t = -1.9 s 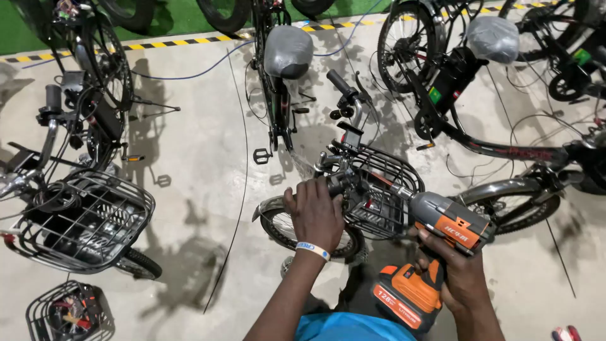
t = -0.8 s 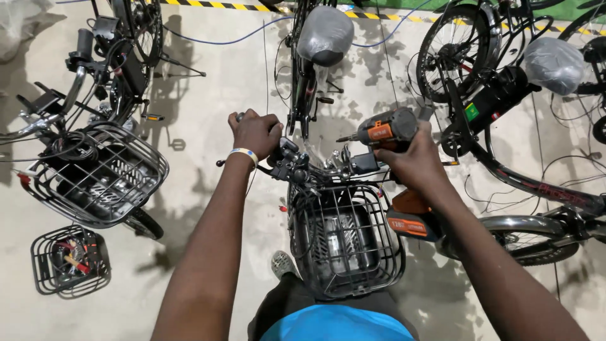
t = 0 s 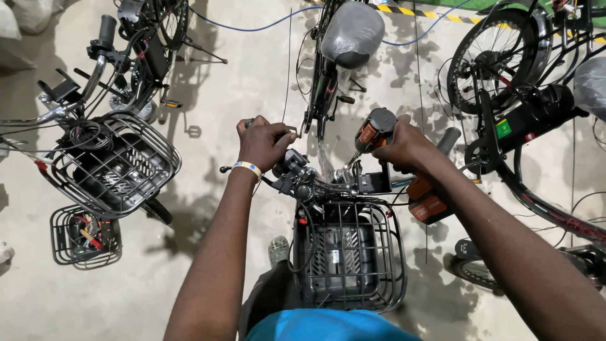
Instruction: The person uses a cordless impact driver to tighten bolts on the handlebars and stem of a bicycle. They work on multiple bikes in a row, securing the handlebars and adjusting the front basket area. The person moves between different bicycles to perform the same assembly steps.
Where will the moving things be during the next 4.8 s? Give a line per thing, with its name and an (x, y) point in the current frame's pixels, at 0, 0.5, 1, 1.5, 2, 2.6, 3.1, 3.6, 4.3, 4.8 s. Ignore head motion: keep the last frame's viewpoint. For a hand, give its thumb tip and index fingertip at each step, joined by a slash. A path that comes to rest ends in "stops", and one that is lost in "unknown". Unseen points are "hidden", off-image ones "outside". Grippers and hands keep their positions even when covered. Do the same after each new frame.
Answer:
orange and grey cordless impact driver: (383, 139) (366, 140) (315, 127) (297, 128) (306, 128) (312, 127) (319, 130) (309, 128) (311, 119) (307, 113)
black e-bike with front basket: (336, 188) (325, 184) (285, 184) (273, 182) (269, 178) (281, 184) (289, 186) (274, 182) (291, 180) (291, 180)
left hand: (291, 134)/(290, 137) (281, 131)/(279, 134) (241, 132)/(238, 137) (217, 133)/(215, 140) (220, 128)/(218, 135) (232, 130)/(231, 138) (235, 130)/(236, 136) (276, 198)/(267, 196) (287, 177)/(293, 183) (287, 174)/(294, 180)
right hand: (376, 155)/(399, 130) (350, 159)/(372, 139) (303, 144)/(320, 131) (284, 144)/(293, 146) (283, 143)/(313, 128) (297, 139)/(309, 143) (307, 143)/(322, 141) (298, 146)/(320, 134) (299, 142)/(322, 111) (305, 132)/(325, 103)

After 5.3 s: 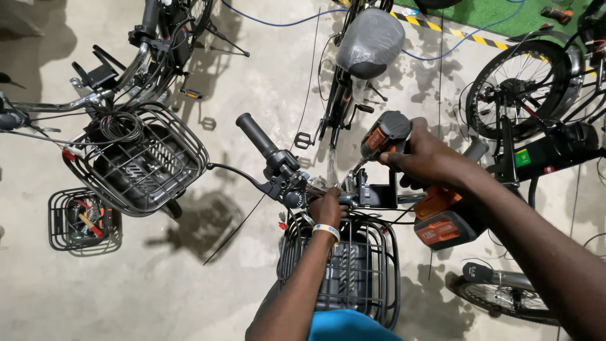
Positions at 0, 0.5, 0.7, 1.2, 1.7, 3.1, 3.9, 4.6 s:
left hand: (342, 194)/(342, 196) (336, 193)/(344, 195) (336, 194)/(343, 196) (338, 192)/(345, 196) (340, 191)/(343, 198) (326, 185)/(331, 189) (331, 184)/(332, 190) (334, 187)/(332, 190)
right hand: (384, 157)/(407, 137) (382, 154)/(406, 134) (384, 154)/(407, 135) (383, 152)/(405, 133) (380, 160)/(406, 140) (362, 159)/(394, 141) (372, 157)/(401, 141) (373, 153)/(405, 142)

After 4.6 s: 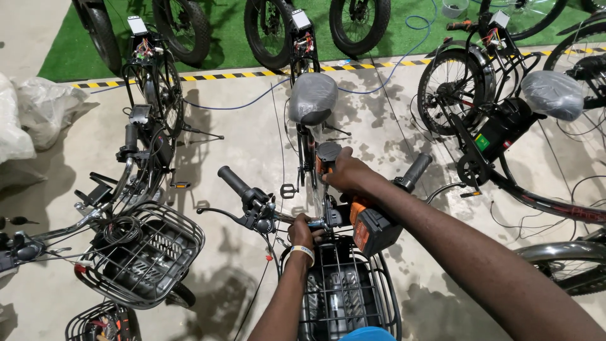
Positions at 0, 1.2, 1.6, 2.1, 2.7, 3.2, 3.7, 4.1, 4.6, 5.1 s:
left hand: (310, 218)/(312, 222) (309, 218)/(311, 222) (309, 218)/(312, 223) (308, 218)/(310, 223) (308, 219)/(310, 223) (310, 218)/(313, 223) (310, 219)/(313, 223) (314, 216)/(316, 221) (312, 225)/(313, 216) (295, 215)/(299, 212)
right hand: (323, 178)/(345, 161) (318, 179)/(345, 162) (318, 177)/(345, 162) (317, 178)/(341, 159) (319, 180)/(344, 158) (324, 178)/(349, 157) (328, 181)/(353, 158) (331, 181)/(356, 155) (329, 185)/(348, 161) (330, 190)/(349, 163)

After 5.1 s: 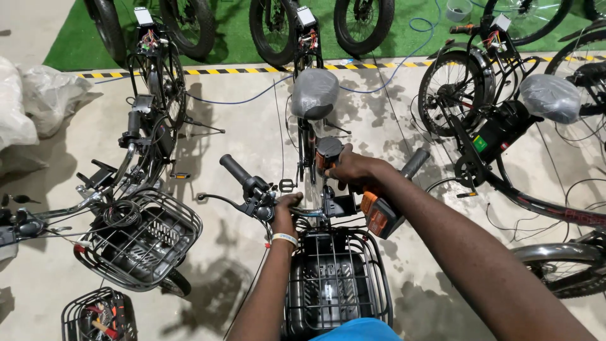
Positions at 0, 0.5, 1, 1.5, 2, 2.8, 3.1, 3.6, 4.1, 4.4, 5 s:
orange and grey cordless impact driver: (331, 159) (327, 156) (327, 157) (332, 152) (354, 145) (397, 121) (409, 123) (444, 213) (479, 324) outside outside
black e-bike with front basket: (314, 210) (314, 208) (315, 209) (318, 210) (336, 209) (347, 213) (346, 213) (347, 206) (340, 196) (342, 199) (361, 183)
left hand: (294, 199)/(298, 197) (282, 184)/(287, 199) (287, 188)/(286, 199) (288, 191)/(295, 200) (326, 202)/(328, 199) (340, 197)/(344, 195) (342, 200)/(344, 198) (346, 198)/(350, 193) (354, 192)/(347, 188) (361, 207)/(348, 204) (566, 271)/(568, 278)
right hand: (329, 174)/(349, 150) (326, 170)/(348, 143) (328, 172)/(345, 146) (336, 164)/(333, 154) (357, 157)/(354, 147) (415, 129)/(393, 102) (407, 138)/(405, 127) (428, 204)/(433, 199) (463, 310)/(464, 303) outside outside

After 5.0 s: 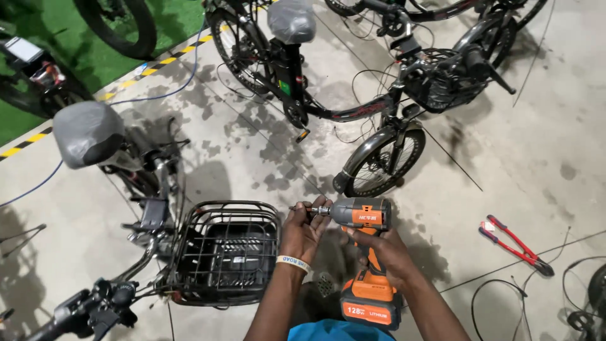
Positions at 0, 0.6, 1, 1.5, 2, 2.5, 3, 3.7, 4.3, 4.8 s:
orange and grey cordless impact driver: (367, 230) (424, 150) (486, 31) outside outside (448, 11) (426, 29) (386, 41) (395, 34) (381, 47)
black e-bike with basket and red lettering: (374, 106) (374, 106) (374, 106) (378, 104) (366, 113) (358, 125) (351, 134) (346, 139) (350, 142) (344, 145)
left hand: (302, 204)/(308, 207) (364, 130)/(371, 133) (404, 54)/(411, 56) (490, 21)/(472, 28) (423, 63)/(424, 61) (356, 65)/(356, 74) (321, 81)/(314, 98) (321, 94)/(301, 104) (416, 84)/(400, 102) (361, 106)/(369, 113)
right hand: (348, 234)/(348, 229) (410, 151)/(407, 145) (469, 42)/(470, 34) outside (479, 5)/outside (453, 22)/(446, 10) (428, 40)/(425, 28) (390, 51)/(391, 28) (398, 43)/(399, 18) (386, 54)/(384, 33)

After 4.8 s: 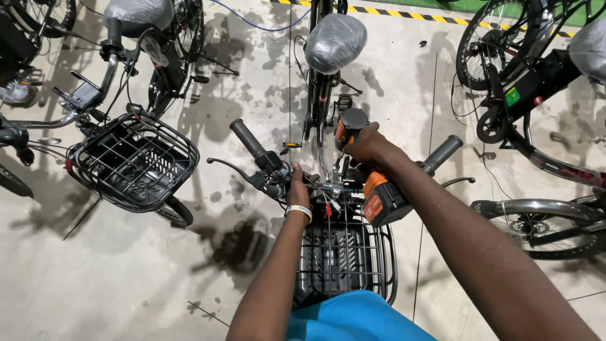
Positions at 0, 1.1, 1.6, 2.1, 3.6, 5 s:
orange and grey cordless impact driver: (356, 137) (340, 134) (340, 137) (339, 134) (339, 120) (340, 121)
left hand: (293, 169)/(305, 182) (297, 169)/(303, 182) (313, 185)/(318, 189) (321, 182)/(321, 191) (320, 170)/(319, 179) (321, 174)/(319, 182)
right hand: (348, 148)/(376, 129) (326, 145)/(360, 127) (329, 143)/(359, 128) (326, 148)/(351, 134) (322, 133)/(351, 118) (327, 136)/(356, 122)

